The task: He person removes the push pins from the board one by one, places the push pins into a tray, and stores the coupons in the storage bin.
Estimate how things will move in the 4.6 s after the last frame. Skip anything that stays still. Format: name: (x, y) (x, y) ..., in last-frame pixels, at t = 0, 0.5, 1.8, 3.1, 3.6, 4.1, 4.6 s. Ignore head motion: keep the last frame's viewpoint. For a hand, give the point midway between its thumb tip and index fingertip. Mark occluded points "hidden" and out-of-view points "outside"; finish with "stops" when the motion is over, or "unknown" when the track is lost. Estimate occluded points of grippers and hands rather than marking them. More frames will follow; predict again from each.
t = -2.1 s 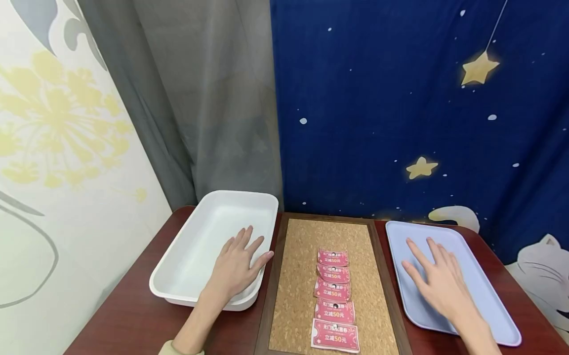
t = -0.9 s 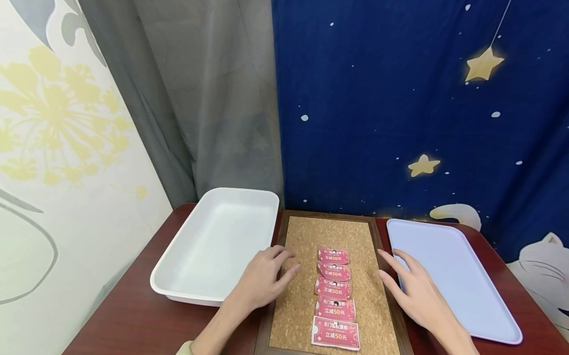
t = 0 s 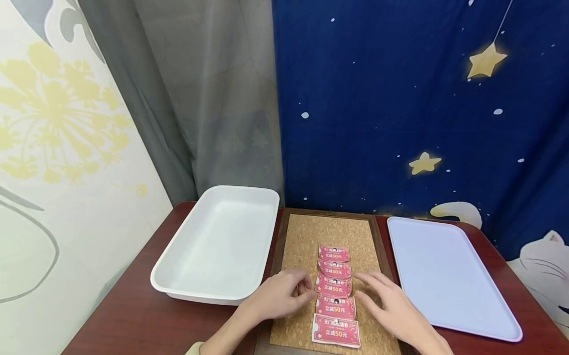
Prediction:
pink coupon: (336, 330) (336, 330) (335, 331) (335, 332) (335, 332) (334, 325) (326, 312)
silver push pin: (336, 320) (336, 320) (335, 319) (335, 320) (334, 319) (339, 305) (350, 288)
left hand: (308, 295) (309, 308) (309, 322) (310, 322) (309, 322) (310, 316) (303, 303)
right hand: (349, 284) (341, 305) (331, 322) (331, 321) (331, 322) (335, 306) (347, 290)

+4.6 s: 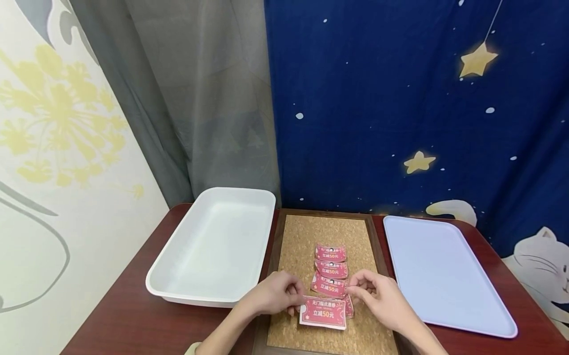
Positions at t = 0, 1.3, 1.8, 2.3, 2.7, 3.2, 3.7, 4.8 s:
pink coupon: (323, 313) (286, 255) (266, 241) (246, 240) (237, 245) (231, 250) stops
silver push pin: (347, 288) (404, 263) (421, 264) (431, 267) (438, 270) (442, 273) stops
left hand: (300, 304) (261, 257) (242, 247) (224, 247) (215, 251) (209, 254) (206, 259) (204, 246)
right hand: (344, 290) (400, 264) (416, 265) (428, 268) (437, 270) (443, 273) (444, 275) (449, 271)

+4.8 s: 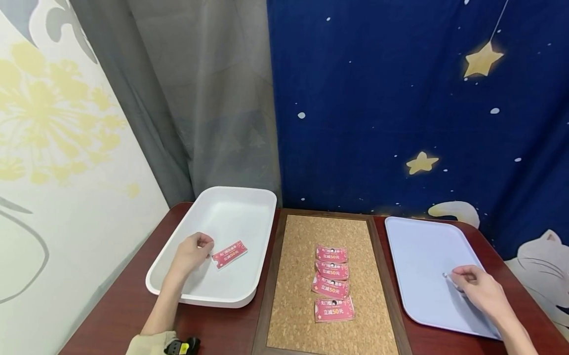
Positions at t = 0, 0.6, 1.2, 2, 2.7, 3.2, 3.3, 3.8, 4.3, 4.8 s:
left hand: (205, 245) (219, 238) (243, 241) (279, 259) (302, 286) (312, 300) stops
right hand: (451, 273) (445, 268) (427, 265) (390, 265) (358, 275) (340, 287) (338, 290) (332, 303) stops

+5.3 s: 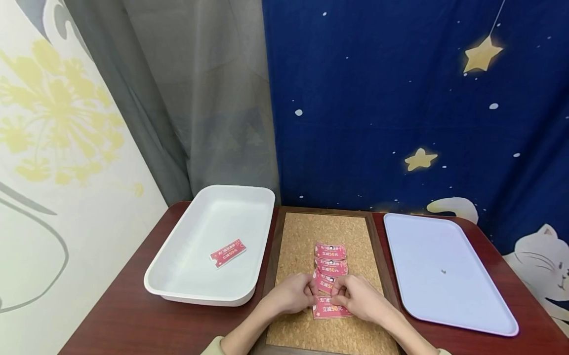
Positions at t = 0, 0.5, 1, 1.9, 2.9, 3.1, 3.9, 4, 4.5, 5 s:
pink coupon: (332, 308) (331, 309) (330, 308) (317, 288) (284, 256) (276, 250) (240, 241) (238, 241) (227, 245) (224, 250)
silver push pin: (333, 298) (332, 299) (333, 296) (355, 275) (390, 265) (399, 263) (434, 255) (438, 256) (451, 266) (453, 276)
left hand: (311, 302) (311, 302) (309, 300) (297, 279) (264, 253) (257, 248) (224, 239) (221, 240) (208, 245) (203, 249)
right hand: (328, 302) (328, 302) (330, 297) (352, 278) (388, 267) (396, 263) (432, 256) (435, 257) (451, 266) (456, 278)

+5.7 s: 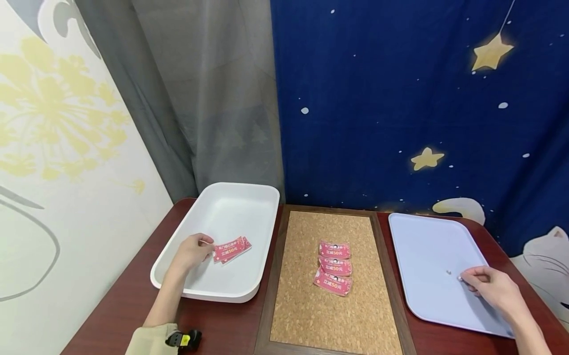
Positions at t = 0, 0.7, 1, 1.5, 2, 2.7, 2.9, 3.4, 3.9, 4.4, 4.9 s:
left hand: (205, 247) (220, 234) (231, 235) (260, 240) (283, 250) (299, 263) (302, 267) (309, 271) (310, 276) stops
right hand: (462, 276) (437, 263) (423, 261) (399, 261) (375, 263) (341, 271) (337, 273) (334, 277) stops

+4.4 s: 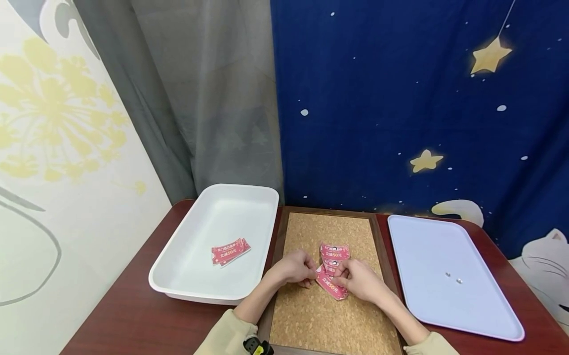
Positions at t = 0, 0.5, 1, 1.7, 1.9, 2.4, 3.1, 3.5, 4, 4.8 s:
pink coupon: (332, 284) (331, 284) (332, 284) (331, 285) (332, 285) (326, 280) (316, 270) (305, 261) (288, 251) (250, 239)
silver push pin: (334, 279) (334, 278) (334, 278) (334, 279) (337, 277) (347, 263) (371, 255) (381, 254) (402, 251) (429, 251)
left hand: (311, 279) (311, 279) (310, 279) (310, 280) (310, 280) (304, 276) (293, 265) (282, 257) (264, 251) (228, 243)
right hand: (330, 281) (332, 282) (333, 281) (331, 281) (334, 279) (347, 267) (368, 257) (378, 255) (398, 252) (427, 253)

